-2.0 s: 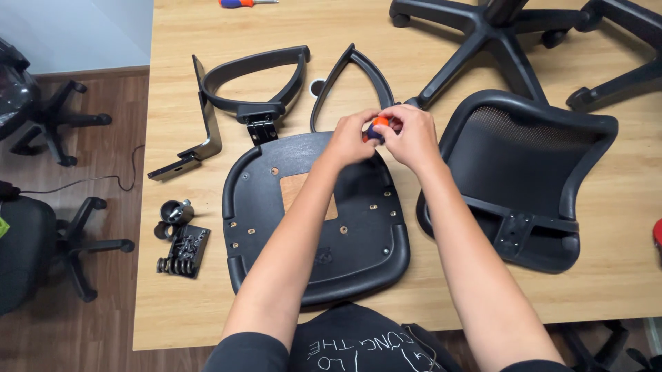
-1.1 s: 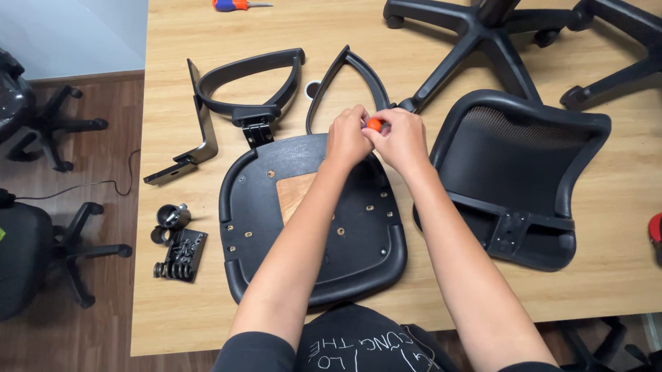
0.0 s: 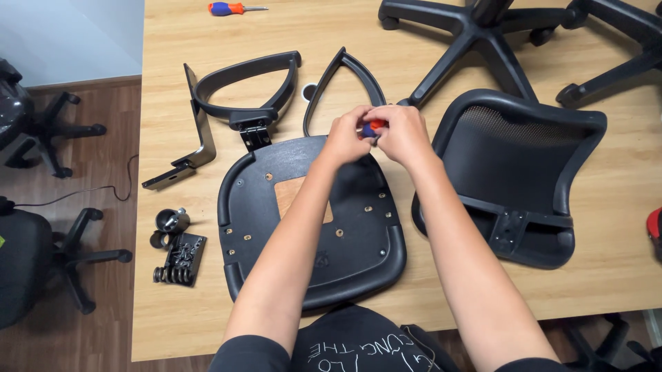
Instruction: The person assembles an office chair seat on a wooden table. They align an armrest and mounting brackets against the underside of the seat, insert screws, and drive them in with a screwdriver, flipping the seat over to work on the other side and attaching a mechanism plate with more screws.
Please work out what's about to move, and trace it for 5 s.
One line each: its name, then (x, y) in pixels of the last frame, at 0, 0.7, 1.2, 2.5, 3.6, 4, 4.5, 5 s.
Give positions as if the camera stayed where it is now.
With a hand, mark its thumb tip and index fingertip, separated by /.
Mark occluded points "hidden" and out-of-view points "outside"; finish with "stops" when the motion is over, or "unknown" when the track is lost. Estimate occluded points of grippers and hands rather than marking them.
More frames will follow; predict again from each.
orange and blue screwdriver: (371, 128) (373, 128) (373, 125) (367, 133) (329, 134) (224, 184) (174, 215) (200, 211)
small silver screw: hidden hidden hidden hidden (319, 157) (231, 203) hidden hidden
left hand: (374, 139)/(376, 111) (371, 129)/(372, 118) (372, 133)/(365, 121) (353, 153)/(358, 138) (319, 162)/(315, 155) (232, 207)/(230, 201) (205, 250)/(202, 250) (194, 230)/(187, 232)
right hand: (370, 135)/(369, 115) (365, 131)/(370, 114) (363, 133)/(373, 113) (381, 133)/(369, 114) (332, 131)/(329, 110) (223, 179)/(222, 159) (173, 212)/(168, 193) (198, 206)/(195, 184)

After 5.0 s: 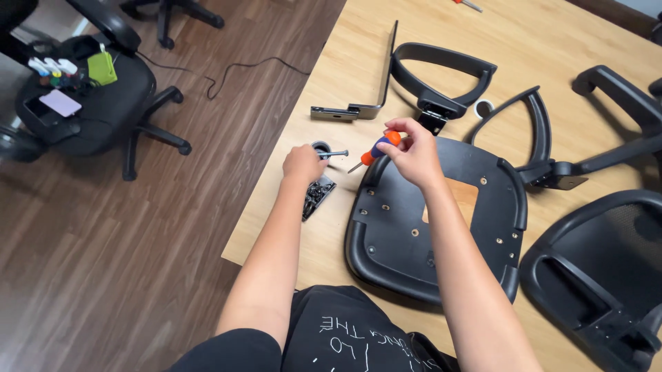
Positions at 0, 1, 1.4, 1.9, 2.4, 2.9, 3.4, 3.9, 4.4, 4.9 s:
orange and blue screwdriver: (376, 152) (547, 230) (542, 261) (542, 294) (537, 303) (536, 302) (540, 302) (541, 300) (544, 298) (555, 300)
left hand: (327, 164)/(318, 161) (524, 243)/(529, 232) (520, 274)/(520, 267) (515, 295)/(521, 285) (509, 297)/(521, 289) (507, 295)/(520, 288) (509, 293)/(520, 290) (510, 298)/(522, 289) (529, 300)/(530, 286) (537, 305)/(554, 297)
right hand: (380, 147)/(387, 126) (556, 232)/(567, 220) (552, 260)/(560, 254) (550, 297)/(560, 295) (549, 308)/(558, 306) (547, 307)/(558, 305) (548, 305)/(562, 306) (549, 296)/(561, 311) (540, 301)/(555, 291) (558, 307)/(575, 304)

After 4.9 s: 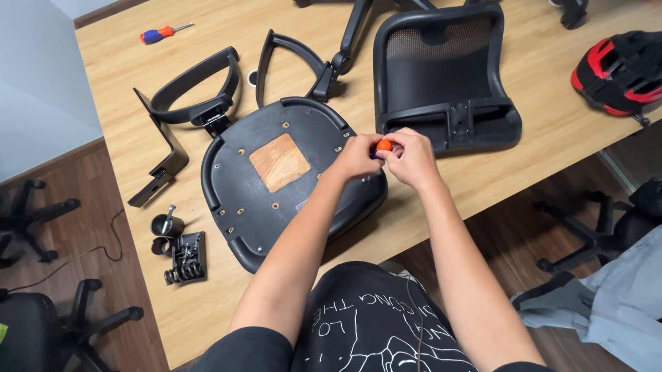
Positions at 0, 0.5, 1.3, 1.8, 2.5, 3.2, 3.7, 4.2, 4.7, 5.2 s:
left hand: (382, 162)/(388, 145) (382, 153)/(372, 145) (384, 163)/(390, 144) (391, 156)/(374, 144) (392, 162)/(384, 139) (392, 163)/(393, 139) (387, 147)/(376, 141) (390, 153)/(377, 142) (391, 162)/(385, 149) (387, 165)/(387, 148)

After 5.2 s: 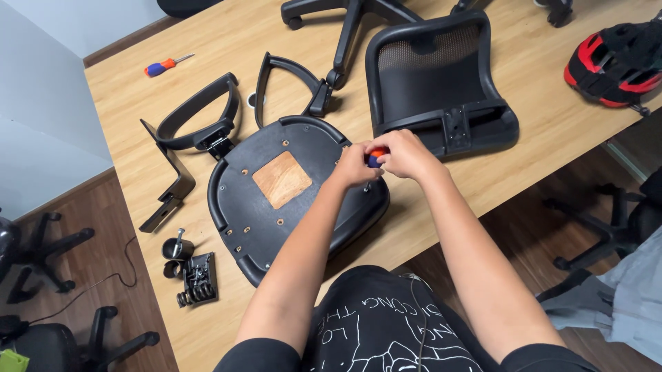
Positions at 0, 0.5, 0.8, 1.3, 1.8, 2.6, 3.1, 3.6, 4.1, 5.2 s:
orange and blue screwdriver: (374, 159) (377, 159) (380, 149) (376, 152) (367, 165) (295, 154) (192, 219) (193, 223) (224, 224) (244, 277)
small silver screw: (366, 188) (366, 188) (366, 188) (366, 188) (338, 187) (298, 186) (210, 252) hidden hidden hidden
left hand: (380, 172)/(379, 155) (381, 169)/(380, 154) (387, 160)/(369, 150) (376, 169)/(375, 145) (360, 192)/(367, 175) (304, 190)/(301, 183) (219, 250)/(215, 249) (213, 277)/(213, 269) (239, 239)/(226, 223) (256, 287)/(248, 277)
right hand: (378, 160)/(369, 147) (378, 159)/(374, 147) (365, 156)/(378, 142) (369, 159)/(363, 139) (372, 160)/(357, 148) (296, 157)/(289, 137) (192, 216)/(185, 203) (189, 217)/(185, 204) (217, 231)/(215, 216) (241, 292)/(234, 277)

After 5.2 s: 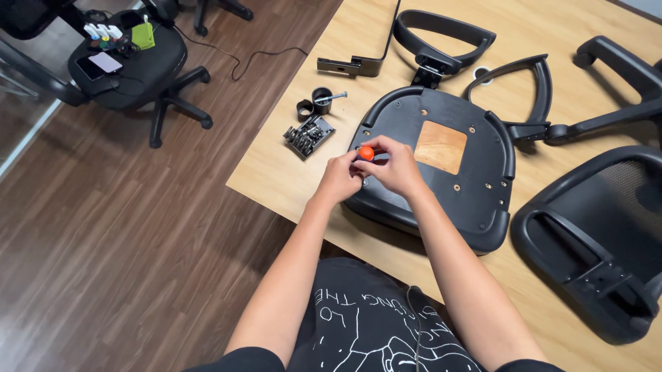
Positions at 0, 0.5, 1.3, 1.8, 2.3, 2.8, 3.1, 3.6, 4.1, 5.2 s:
left hand: (361, 170)/(364, 158) (363, 169)/(363, 159) (363, 168)/(369, 154) (370, 171)/(363, 159) (372, 162)/(372, 143) (371, 157)/(363, 150) (370, 157)/(371, 138) (376, 166)/(370, 140) (374, 161)/(360, 150) (367, 157)/(357, 149)

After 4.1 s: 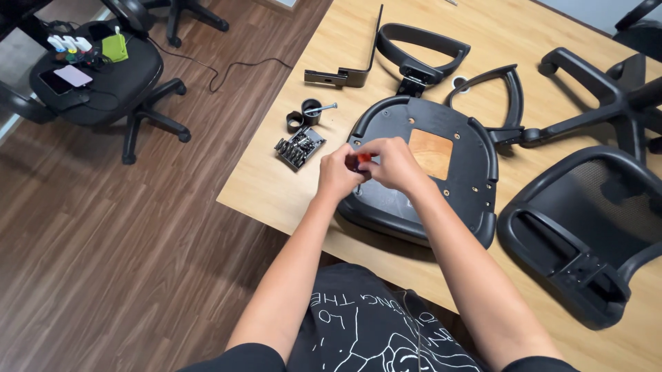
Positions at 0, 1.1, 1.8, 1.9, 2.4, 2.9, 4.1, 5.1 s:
left hand: (369, 171)/(355, 161) (362, 167)/(352, 160) (361, 159)/(355, 158) (356, 157)/(350, 158) (367, 165)/(372, 151) (364, 173)/(355, 161) (364, 167)/(354, 163) (364, 182)/(368, 162)

